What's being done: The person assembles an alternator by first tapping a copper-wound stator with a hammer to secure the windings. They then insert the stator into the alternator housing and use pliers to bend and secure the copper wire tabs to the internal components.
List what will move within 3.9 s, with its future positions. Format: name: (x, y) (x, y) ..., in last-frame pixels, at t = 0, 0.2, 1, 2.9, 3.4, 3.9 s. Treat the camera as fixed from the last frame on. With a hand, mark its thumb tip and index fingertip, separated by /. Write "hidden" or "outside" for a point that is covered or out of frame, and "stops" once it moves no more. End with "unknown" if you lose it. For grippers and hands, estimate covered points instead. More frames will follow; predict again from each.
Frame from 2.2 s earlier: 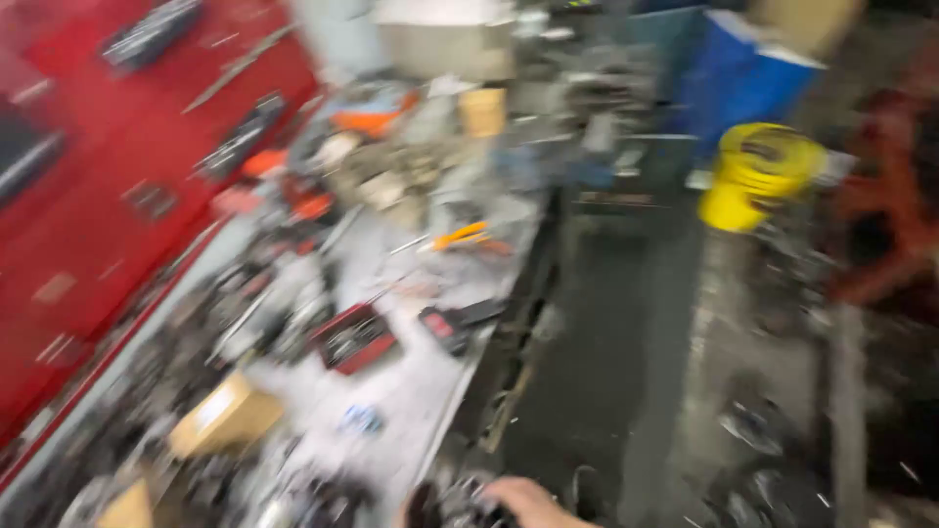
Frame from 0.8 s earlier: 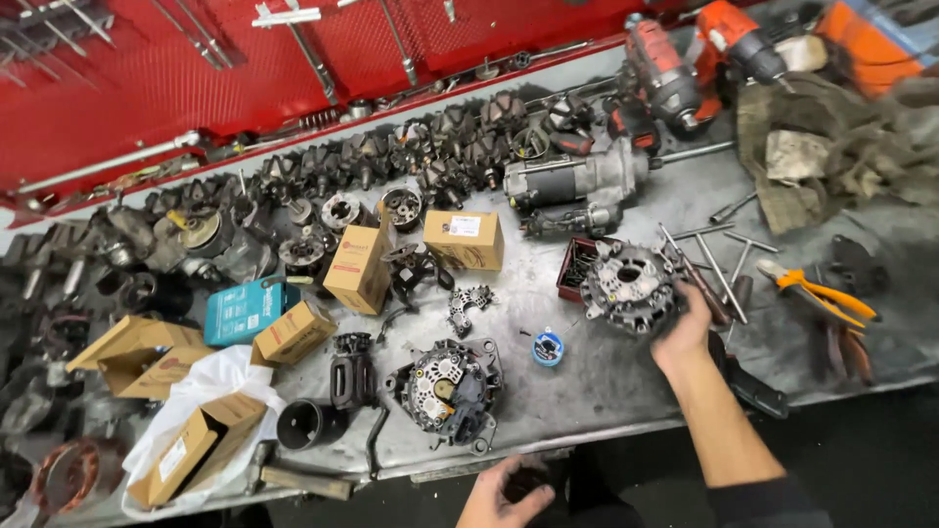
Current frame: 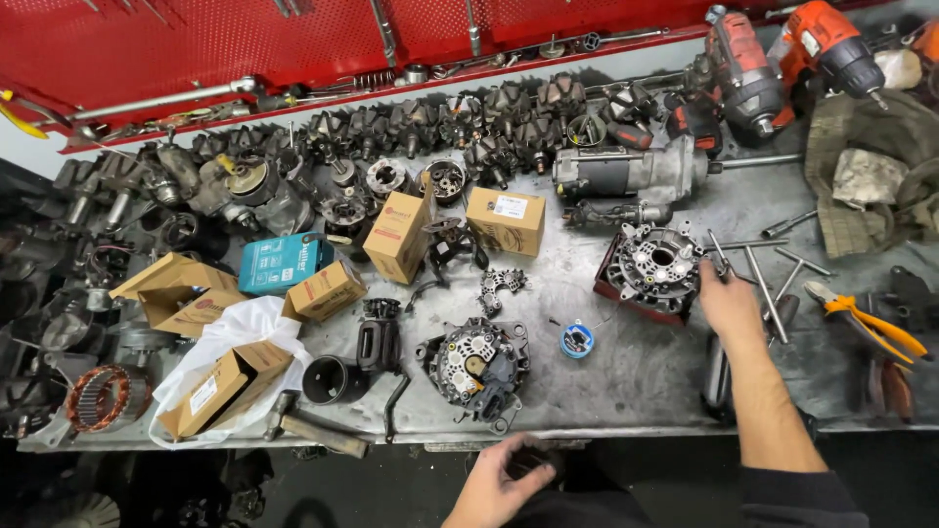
blue solder wire spool: (577, 340) (577, 340) (552, 339) hidden hidden hidden
small black round part: (527, 463) (501, 462) (427, 502) (468, 491) outside outside
left hand: (549, 472)/(546, 450) (525, 473)/(520, 449) (451, 513)/(452, 490) (486, 494)/(481, 495) unknown
right hand: (708, 259)/(717, 269) (694, 266)/(715, 284) (556, 341)/(600, 303) outside outside outside

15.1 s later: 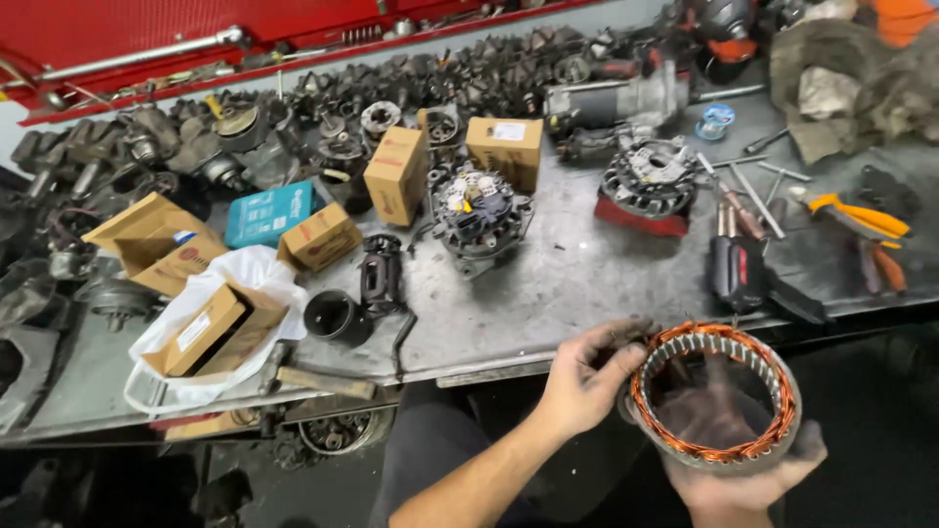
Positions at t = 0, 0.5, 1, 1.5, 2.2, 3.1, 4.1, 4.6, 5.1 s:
copper-wound stator ring: (714, 396) (762, 423) (760, 427) (729, 429) (714, 426) (705, 427) (698, 427) (705, 440) (665, 412)
left hand: (643, 354)/(649, 330) (699, 365)/(696, 346) (715, 346)/(702, 325) (714, 348)/(711, 316) (683, 359)/(693, 343) (658, 348)/(669, 333) (657, 350)/(663, 338) (633, 358)/(668, 349) (621, 444)/(607, 373)
right hand: (797, 524)/(704, 450) (846, 462)/(735, 385) (855, 472)/(746, 384) (838, 478)/(772, 391) (821, 438)/(692, 371) (802, 429)/(681, 374) (797, 428)/(684, 376) (801, 438)/(706, 387) (752, 437)/(697, 393)

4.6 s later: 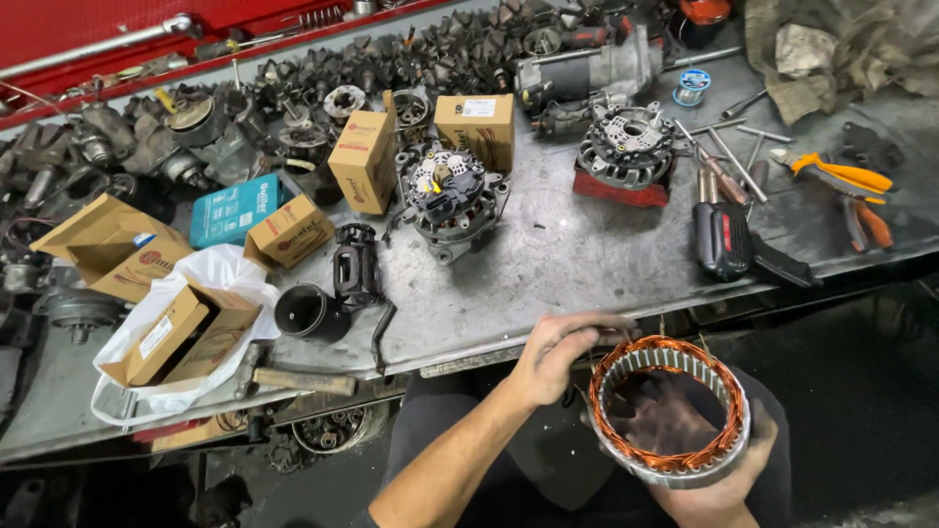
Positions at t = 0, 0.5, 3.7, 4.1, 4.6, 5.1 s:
copper-wound stator ring: (669, 409) (632, 389) (499, 306) (473, 347) (466, 367) (478, 365)
soft-faced mallet with steel shaft: hidden hidden hidden (542, 373) (584, 432) (539, 366)
left hand: (592, 338)/(625, 326) (590, 424)/(574, 358) (487, 276)/(500, 279) (439, 328)/(463, 326) (423, 357)/(450, 354) (431, 363)/(455, 367)
right hand: (755, 395)/(667, 359) (714, 401)/(661, 367) unknown

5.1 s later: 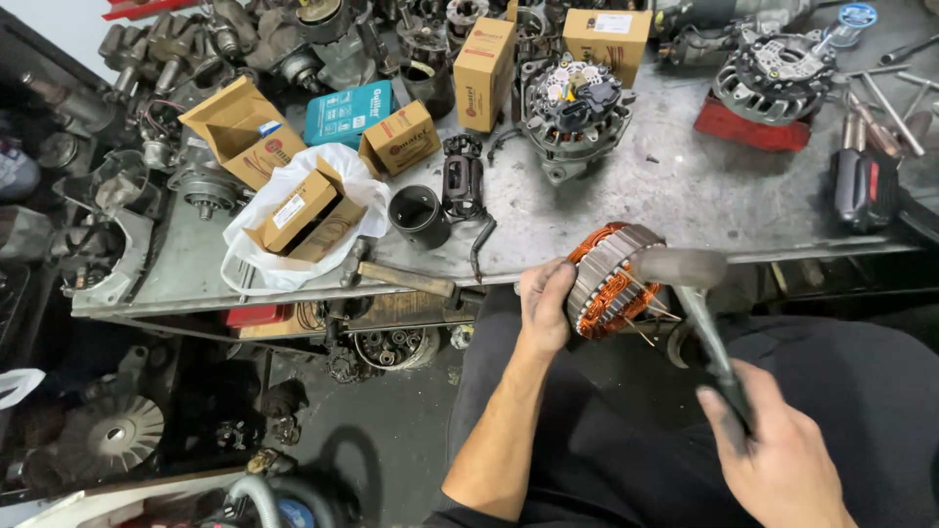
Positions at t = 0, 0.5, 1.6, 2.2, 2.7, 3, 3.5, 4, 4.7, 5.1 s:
copper-wound stator ring: (613, 279) (600, 303) (592, 260) (605, 271) (618, 250) (602, 246) (608, 255) (605, 271) (585, 273) (602, 274)
soft-faced mallet with steel shaft: (687, 286) (767, 278) (700, 314) (652, 335) (828, 315) (746, 257) (656, 236) (672, 232) (805, 262) (730, 295)
left hand: (567, 269)/(586, 278) (530, 267)/(576, 287) (521, 250)/(542, 269) (563, 229)/(590, 224) (657, 262)/(615, 222) (622, 276)/(573, 198) (600, 296)/(599, 201) (590, 288)/(585, 242) (561, 288)/(560, 261) (565, 279)/(563, 275)
right hand: (742, 396)/(770, 379) (774, 396)/(786, 381) (692, 417)/(700, 414) (666, 416)/(687, 397) (759, 411)/(770, 410) (759, 366)/(765, 357) (704, 315)/(727, 311) (697, 328)/(712, 321) (717, 385)/(731, 394) (721, 396)/(731, 393)

